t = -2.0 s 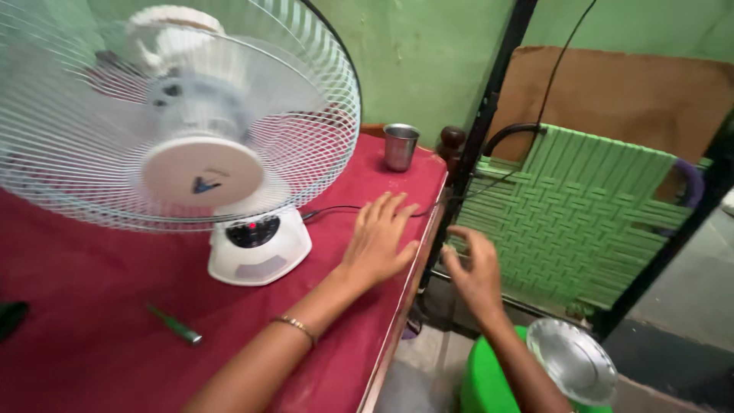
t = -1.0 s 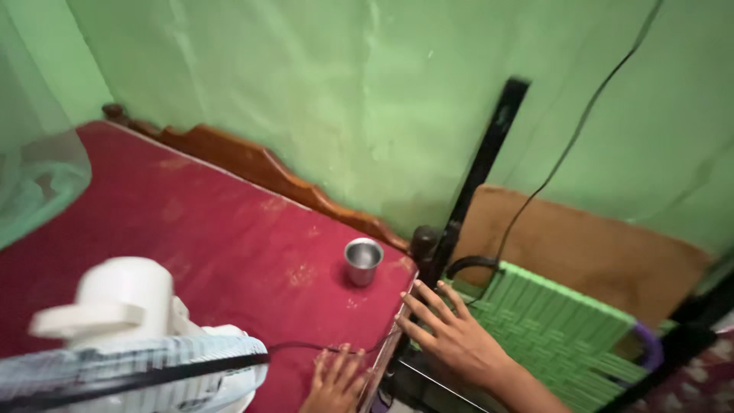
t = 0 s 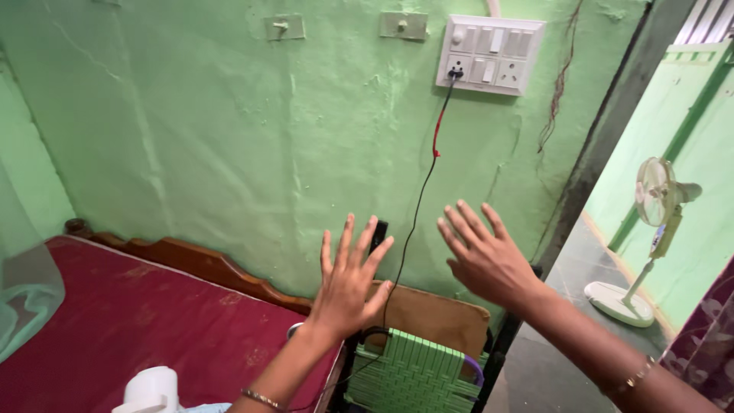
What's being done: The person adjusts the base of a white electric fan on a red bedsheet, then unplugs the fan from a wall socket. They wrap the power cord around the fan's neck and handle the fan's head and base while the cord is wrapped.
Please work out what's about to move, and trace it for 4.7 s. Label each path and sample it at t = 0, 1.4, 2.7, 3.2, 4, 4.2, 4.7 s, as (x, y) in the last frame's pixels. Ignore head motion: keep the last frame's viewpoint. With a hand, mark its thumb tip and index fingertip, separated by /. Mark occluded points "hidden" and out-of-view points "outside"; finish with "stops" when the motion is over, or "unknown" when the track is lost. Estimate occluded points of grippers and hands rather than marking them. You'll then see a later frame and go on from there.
black power cord with red tape: (407, 241) (407, 241) (425, 202) (416, 226) (414, 277) (396, 292) (314, 324)
left hand: (389, 285)/(389, 237) (384, 165)/(393, 124) (407, 183)/(399, 139) (416, 228)/(398, 207) (365, 352)/(361, 356) (312, 384)/(308, 385) (230, 410)/(232, 403)
right hand: (451, 263)/(442, 220) (473, 122)/(482, 82) (453, 133)/(434, 141) (436, 201)/(416, 197) (431, 256)/(422, 253) (430, 255)/(423, 251) (333, 301)/(323, 299)

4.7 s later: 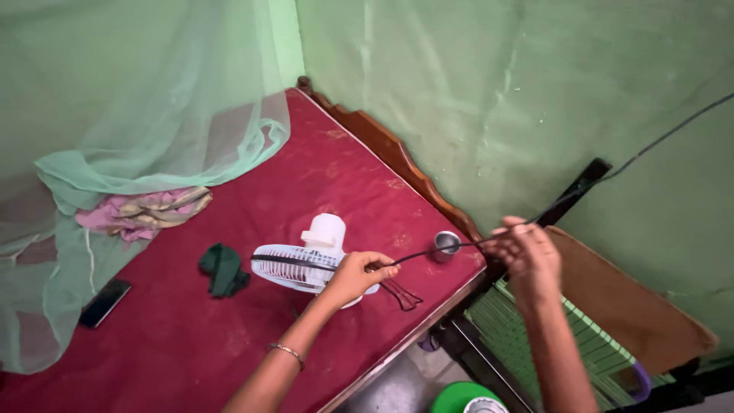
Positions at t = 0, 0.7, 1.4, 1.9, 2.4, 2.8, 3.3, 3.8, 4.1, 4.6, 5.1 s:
white electric table fan: (312, 259) (312, 259) (312, 259) (312, 259) (321, 268) (319, 271) (322, 247) (310, 224) (310, 235) (306, 232) (301, 211)
black power cord with red tape: (482, 241) (454, 250) (483, 286) (489, 294) stops
left hand: (393, 271)/(395, 267) (374, 285)/(379, 280) (390, 329)/(395, 311) (355, 266)/(352, 245) (330, 257)/(328, 247) (327, 266)/(329, 254) (331, 240)/(339, 229) (317, 218)/(321, 216) (313, 223)/(320, 221) (312, 227)/(318, 219) (342, 211)/(348, 172)
right hand: (518, 230)/(508, 223) (420, 254)/(413, 253) (440, 304)/(468, 294) (402, 283)/(412, 265) (352, 284)/(356, 267) (349, 283)/(352, 265) (337, 274)/(349, 245) (316, 273)/(324, 244) (332, 271)/(338, 250) (349, 264)/(357, 244) (378, 240)/(387, 212)

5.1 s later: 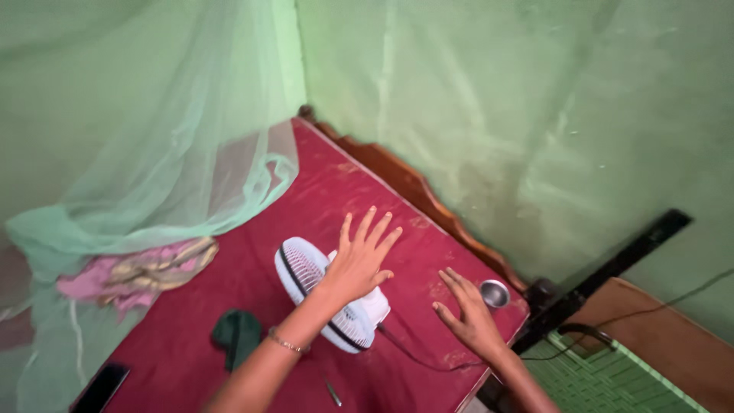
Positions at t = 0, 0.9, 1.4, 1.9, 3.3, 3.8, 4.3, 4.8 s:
black power cord with red tape: (562, 350) (562, 350) (562, 350) (562, 350) outside outside (733, 144) (732, 146)
left hand: (392, 277)/(399, 229) (640, 243)/(712, 171) outside outside outside outside outside outside
right hand: (435, 307)/(442, 272) (709, 237)/outside outside outside outside outside outside outside

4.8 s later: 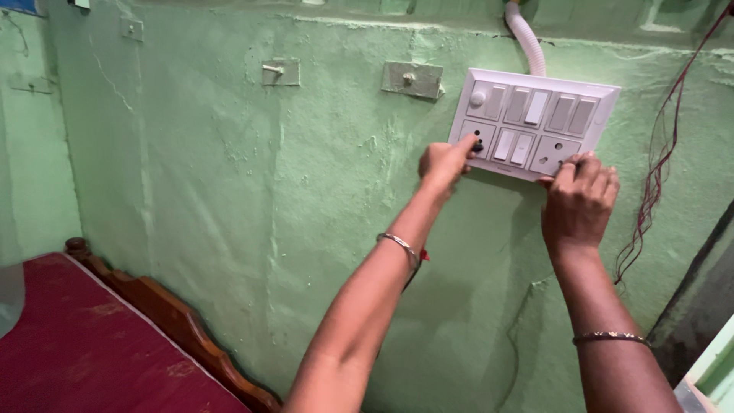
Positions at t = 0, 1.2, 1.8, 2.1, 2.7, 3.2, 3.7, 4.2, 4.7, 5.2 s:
black power cord with red tape: (422, 255) (398, 311) (332, 360) (291, 389) outside outside outside outside outside outside
left hand: (476, 137)/(472, 158) (445, 168)/(436, 196) (354, 220)/(357, 245) (291, 263)/(307, 283) outside outside outside outside outside outside
right hand: (538, 175)/(575, 164) (526, 187)/(568, 156) (434, 237)/(441, 221) (305, 312)/(300, 287) outside outside outside outside outside outside

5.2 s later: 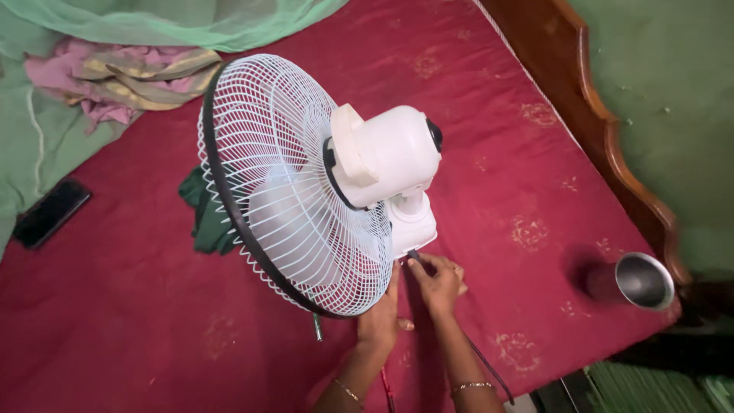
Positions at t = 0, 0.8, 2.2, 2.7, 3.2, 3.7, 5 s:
black power cord with red tape: (476, 350) (478, 357) outside outside outside (426, 300) (418, 275)
left hand: (408, 329)/(391, 261) (399, 303)/(392, 247) (430, 373)/(454, 358) outside/(372, 384) (306, 244)/(357, 207) (328, 110)/(339, 94) (382, 205)/(347, 149)
right hand: (411, 265)/(421, 259) (409, 257)/(415, 265) (456, 389)/(452, 364) outside/(411, 298) (359, 385)/(340, 379) (432, 317)/(420, 323) (401, 232)/(402, 237)

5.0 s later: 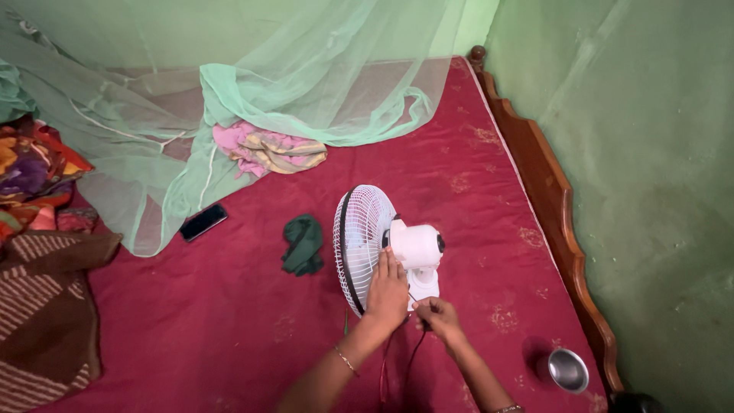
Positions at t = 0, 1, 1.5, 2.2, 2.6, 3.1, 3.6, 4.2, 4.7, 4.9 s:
black power cord with red tape: (420, 335) (481, 341) (536, 293) (454, 281) (461, 303) (425, 275) (421, 278) (426, 273) (396, 278) (405, 292)
left hand: (408, 290)/(396, 257) (390, 290)/(385, 286) (389, 297)/(383, 291) (396, 306)/(393, 282) (400, 315)/(394, 287) (401, 315)/(397, 293) (402, 311)/(404, 290) (406, 314)/(406, 291) (390, 313)/(386, 285) (391, 286)/(389, 256)
right hand: (416, 306)/(416, 309) (465, 328)/(468, 329) (528, 265)/(528, 265) (428, 215)/(428, 216) (414, 227)/(410, 216) (409, 269)/(413, 246) (419, 284)/(421, 270) (428, 283)/(424, 277) (396, 290)/(393, 283) (412, 311)/(408, 307)

